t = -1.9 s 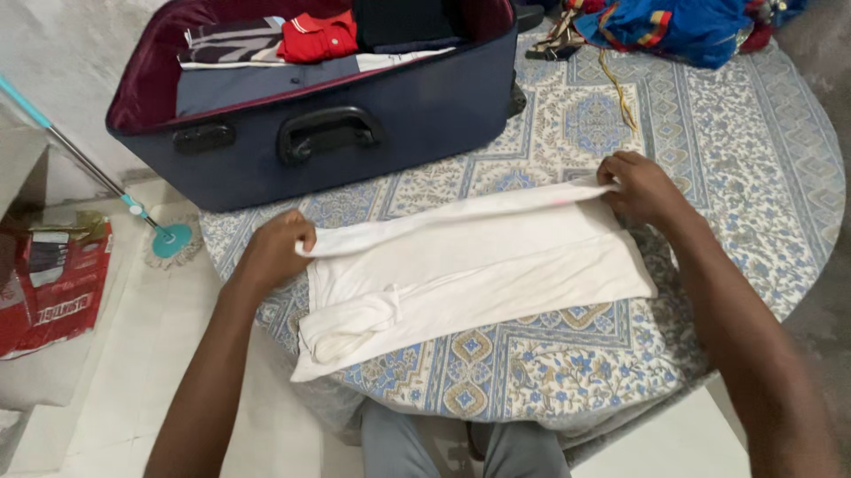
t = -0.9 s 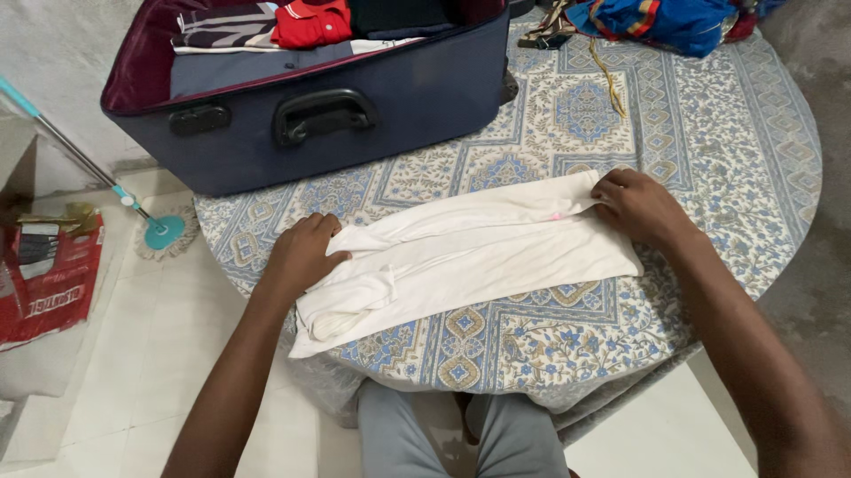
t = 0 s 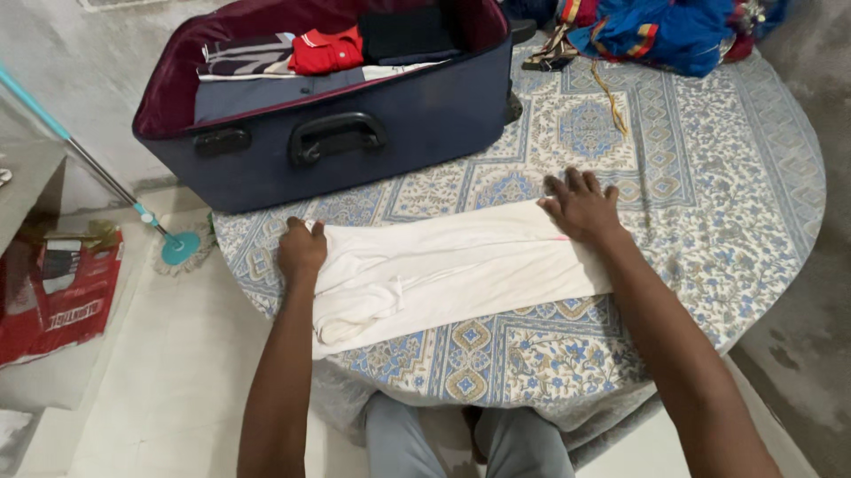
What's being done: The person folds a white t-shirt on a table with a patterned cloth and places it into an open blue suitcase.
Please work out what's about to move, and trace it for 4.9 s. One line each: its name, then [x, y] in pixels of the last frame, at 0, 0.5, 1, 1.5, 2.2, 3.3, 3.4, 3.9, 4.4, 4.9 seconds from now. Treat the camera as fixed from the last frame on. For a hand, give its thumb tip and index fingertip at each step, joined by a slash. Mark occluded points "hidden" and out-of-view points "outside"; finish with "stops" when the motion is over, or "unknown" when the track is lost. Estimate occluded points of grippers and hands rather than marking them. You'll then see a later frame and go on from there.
white t-shirt: [459, 270] [465, 268] [467, 267] [472, 265] [476, 264] [482, 261] [480, 260] [480, 261] [474, 264] [452, 267]
left hand: [323, 220]/[304, 225] [430, 247]/[403, 217] [377, 232]/[363, 214] [351, 262]/[341, 256] [342, 286]/[334, 263] [366, 245]/[357, 220] [374, 251]/[355, 224] [379, 257]/[353, 228] [408, 232]/[390, 208] [571, 198]/[564, 184]
right hand: [543, 197]/[550, 174] [452, 248]/[461, 206] [544, 220]/[562, 184] [379, 250]/[387, 231] [382, 262]/[374, 245] [369, 240]/[376, 204] [375, 244]/[389, 206] [509, 212]/[526, 178] [622, 208]/[640, 207] [607, 265]/[642, 275]

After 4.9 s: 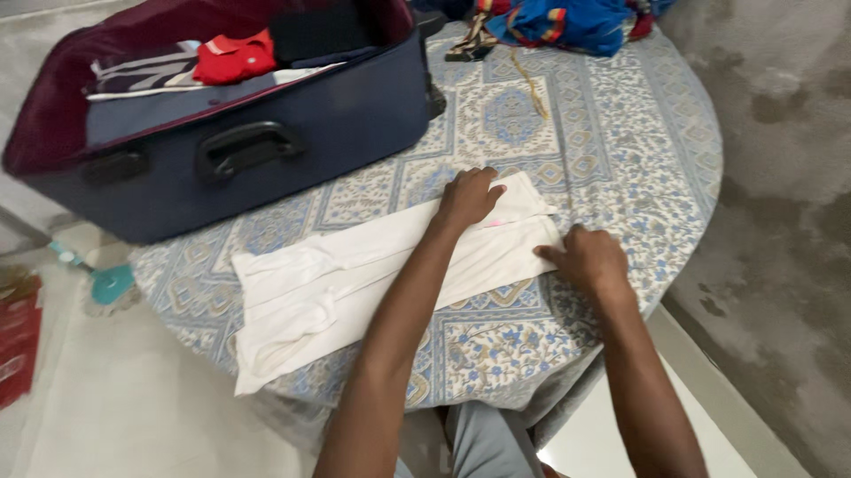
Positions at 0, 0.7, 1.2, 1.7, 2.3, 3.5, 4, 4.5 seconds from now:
white t-shirt: [392, 274] [383, 277] [366, 281] [351, 290] [351, 288] [344, 293] [342, 292] [306, 281]
left hand: [498, 190]/[491, 177] [499, 185]/[514, 175] [400, 189]/[412, 185] [359, 217]/[368, 220] [363, 234]/[355, 219] [399, 256]/[370, 231] [429, 216]/[415, 213] [283, 210]/[293, 212]
right hand: [536, 251]/[570, 256] [541, 254]/[559, 250] [447, 264]/[448, 250] [381, 265]/[384, 247] [364, 295]/[371, 282] [428, 268]/[459, 258] [444, 283]/[457, 278] [308, 317]/[306, 298]

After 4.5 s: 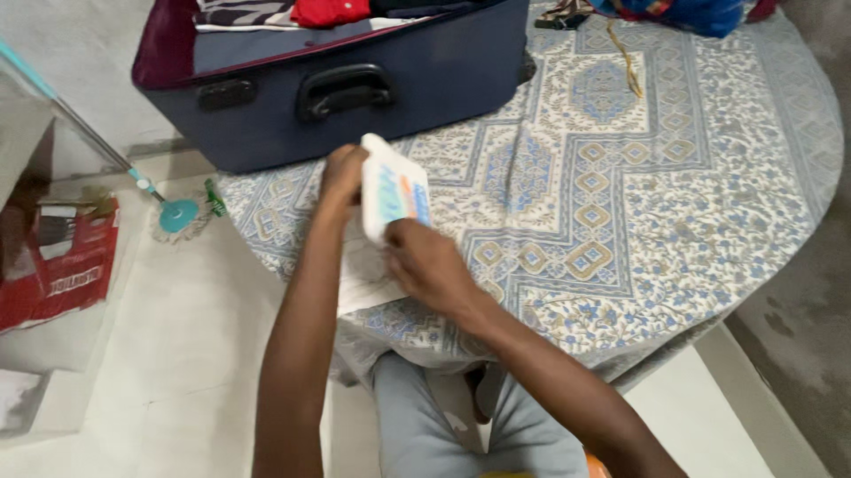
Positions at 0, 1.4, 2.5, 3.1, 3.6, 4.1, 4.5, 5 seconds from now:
white t-shirt: [383, 223] [361, 241] [422, 247] [414, 242] [414, 236] [415, 237] [422, 238] [427, 239]
left hand: [365, 153]/[372, 158] [326, 315]/[331, 281] [377, 217]/[365, 194] [428, 323]/[412, 283] [409, 292]/[397, 261] [403, 302]/[400, 290] [408, 310]/[396, 286] [417, 272]/[366, 264]
right hand: [390, 253]/[391, 236] [426, 268]/[400, 251] [432, 267]/[430, 218] [459, 301]/[443, 274] [440, 278]/[439, 259] [452, 283]/[440, 267] [479, 281]/[474, 256] [430, 185]/[446, 158]

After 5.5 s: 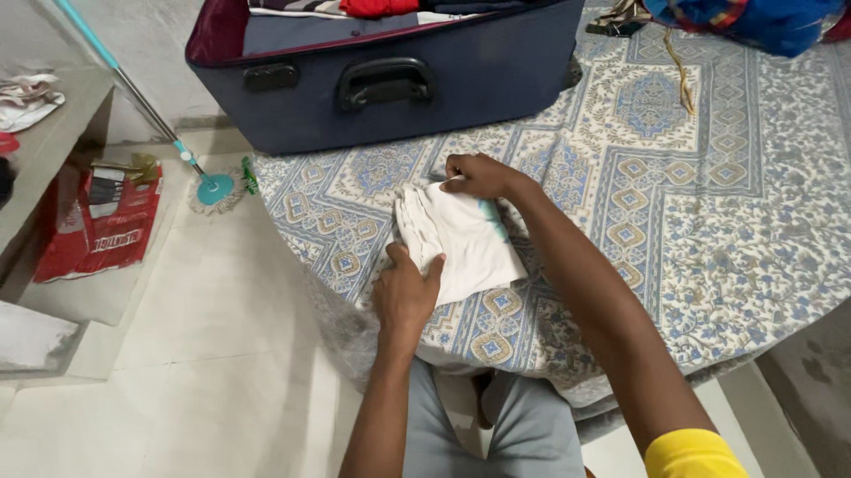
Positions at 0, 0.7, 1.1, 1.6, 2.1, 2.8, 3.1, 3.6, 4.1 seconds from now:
white t-shirt: [457, 240] [475, 267] [476, 259] [477, 260] [481, 260] [474, 257] [470, 260] [470, 263] [477, 262]
left hand: [439, 262]/[402, 252] [400, 238]/[377, 236] [404, 242]/[395, 242] [406, 233]/[396, 231] [434, 239]/[400, 228] [417, 224]/[393, 209] [471, 260]/[440, 221] [468, 253]/[431, 218] [452, 221]/[417, 222]
right hand: [443, 189]/[453, 178] [543, 209]/[549, 207] [505, 195]/[514, 192] [507, 190]/[507, 195] [500, 194]/[508, 184] [504, 188]/[511, 172] [479, 237]/[479, 195] [481, 240]/[483, 202] [486, 207]/[511, 207]

